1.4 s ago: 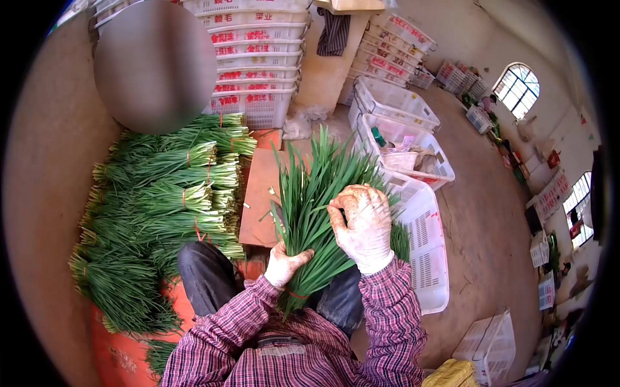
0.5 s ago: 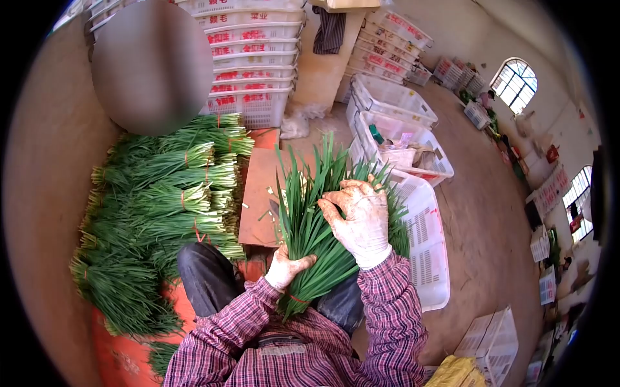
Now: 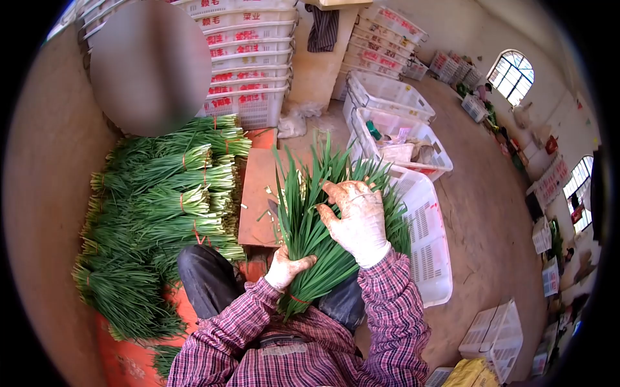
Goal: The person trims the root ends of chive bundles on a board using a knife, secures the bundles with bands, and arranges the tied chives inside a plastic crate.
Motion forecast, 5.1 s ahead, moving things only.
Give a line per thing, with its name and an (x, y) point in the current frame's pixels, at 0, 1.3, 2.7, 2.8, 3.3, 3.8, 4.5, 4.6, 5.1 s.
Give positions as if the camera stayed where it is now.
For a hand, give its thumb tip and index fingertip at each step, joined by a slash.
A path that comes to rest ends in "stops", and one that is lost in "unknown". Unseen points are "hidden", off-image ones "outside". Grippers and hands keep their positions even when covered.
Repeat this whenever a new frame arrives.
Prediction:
chive bundle with red band: (320, 232) (283, 228) (299, 224) (297, 224) (295, 228) (292, 226) (291, 226) (289, 225) (286, 222)
left hand: (313, 260)/(311, 245) (268, 224)/(276, 220) (289, 232)/(288, 224) (286, 234)/(285, 223) (287, 236)/(286, 225) (288, 237)/(286, 225) (286, 236)/(278, 223) (284, 237)/(275, 221) (276, 234)/(273, 224)
right hand: (324, 207)/(327, 191) (312, 279)/(325, 253) (313, 250)/(321, 235) (313, 251)/(319, 236) (314, 242)/(325, 214) (317, 227)/(322, 224) (302, 262)/(297, 249) (305, 259)/(300, 248) (303, 255)/(305, 245)

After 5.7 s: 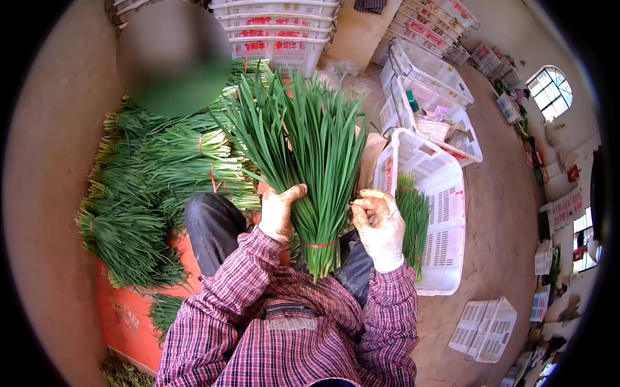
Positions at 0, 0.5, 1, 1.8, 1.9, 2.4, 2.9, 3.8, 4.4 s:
left hand: (303, 189)/(300, 176) (298, 187)/(298, 176) (295, 186)/(297, 176) (308, 195)/(307, 180) (307, 197)/(307, 181) (309, 196)/(309, 184) (311, 197)/(313, 185) (313, 198)/(314, 185) (306, 197)/(308, 184)
right hand: (354, 210)/(360, 203) (325, 225)/(348, 193) (327, 216)/(350, 191) (334, 133)/(338, 130) (357, 122)/(358, 121) (365, 147)/(373, 124) (375, 148)/(375, 136) (345, 153)/(347, 137) (368, 202)/(378, 190)

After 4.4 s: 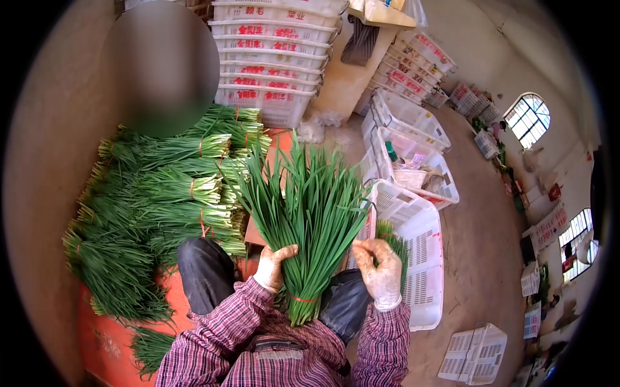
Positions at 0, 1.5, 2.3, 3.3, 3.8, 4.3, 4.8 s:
chive bundle with red band: (306, 234) (281, 225) (338, 225) (307, 257) (332, 243) (364, 235) (393, 245)
left hand: (294, 248)/(295, 237) (260, 220)/(266, 215) (294, 240)/(316, 243) (296, 202)/(302, 192) (327, 238)/(321, 198) (340, 258)/(329, 228) (383, 275)/(369, 237)
right hand: (348, 254)/(357, 244) (363, 251)/(358, 243) (341, 248)/(352, 231) (291, 283)/(334, 250) (308, 276)/(338, 239) (374, 262)/(389, 232) (390, 257)/(411, 234)

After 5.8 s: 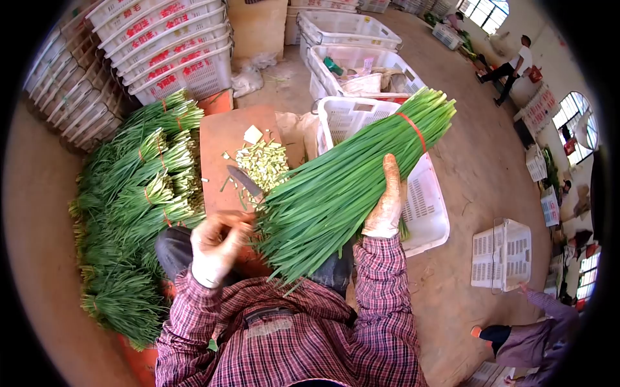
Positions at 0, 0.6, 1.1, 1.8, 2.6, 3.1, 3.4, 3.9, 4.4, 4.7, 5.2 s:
chive bundle with red band: (349, 184) (388, 155) (396, 152) (446, 139) (384, 151) (377, 161) (373, 162) (371, 164) (376, 176) stops
left hand: (247, 229)/(246, 221) (307, 229)/(305, 228) (304, 231)/(298, 237) (309, 173)/(308, 171) (347, 154)/(349, 154) (347, 155)/(350, 156) (345, 157)/(348, 158) (346, 155)/(350, 157) (346, 150)/(343, 152) (343, 152)/(342, 151) (171, 267)/(168, 265)
right hand: (387, 160)/(390, 147) (376, 165)/(392, 151) (366, 165)/(386, 150) (436, 161)/(459, 147) (381, 158)/(396, 154) (374, 161)/(388, 158) (370, 158)/(386, 157) (365, 157)/(376, 156) (377, 185)/(389, 176) (382, 219)/(392, 214) (308, 170)/(312, 159)

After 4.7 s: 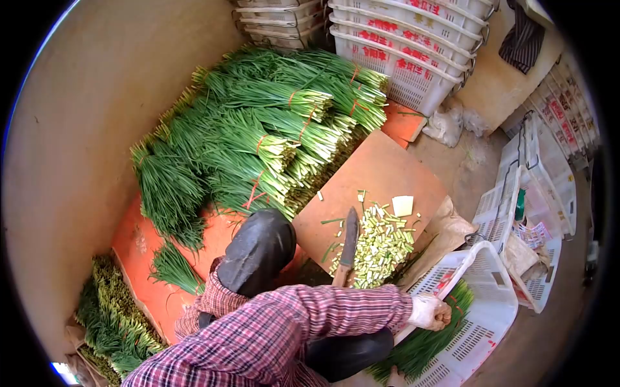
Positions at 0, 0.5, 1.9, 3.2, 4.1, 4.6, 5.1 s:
chive bundle with long red tie: (235, 174) (235, 174) (237, 164) (278, 183) (281, 197) stops
knife with wooden handle: (348, 250) (348, 250) (351, 251) (378, 276) (342, 261) stops
left hand: (437, 327)/(439, 322) (218, 221)/(219, 215) (251, 188)/(261, 166) (319, 232)/(337, 207) (331, 251)/(346, 221) (328, 256)/(350, 217) (330, 252)/(344, 222)
right hand: (396, 364)/(406, 367) (399, 308)/(414, 298) (337, 277)/(361, 268) (346, 298)/(365, 294) (318, 286)/(330, 289) (321, 285)/(330, 290) (319, 279)/(331, 286)

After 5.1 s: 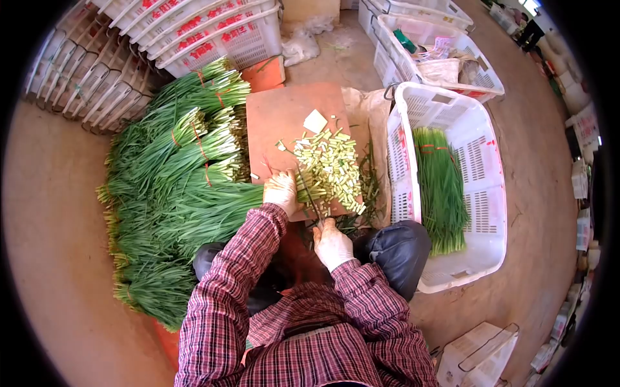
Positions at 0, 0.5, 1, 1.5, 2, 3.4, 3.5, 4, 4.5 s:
chive bundle with long red tie: (228, 207) (226, 207) (223, 207) (206, 213) (277, 248) (294, 296) (291, 287) (267, 293) (282, 298)
knife with wooden handle: (310, 198) (307, 184) (308, 199) (303, 200) hidden hidden hidden hidden hidden
single long chive leaf: hidden hidden hidden hidden (319, 241) (297, 264) (298, 252) (428, 300) hidden
left hand: (301, 204)/(287, 175) (299, 204)/(288, 179) (299, 203)/(288, 175) (272, 208)/(256, 170) (214, 213)/(255, 173) (256, 263)/(286, 226) (247, 254)/(284, 216) (209, 272)/(242, 211) (237, 278)/(273, 222)
right hand: (314, 228)/(327, 224) (305, 207)/(318, 206) (312, 225)/(324, 223) (311, 212)/(322, 206) (332, 195)/(335, 181) (292, 219)/(305, 213) (332, 207)/(342, 190) unknown

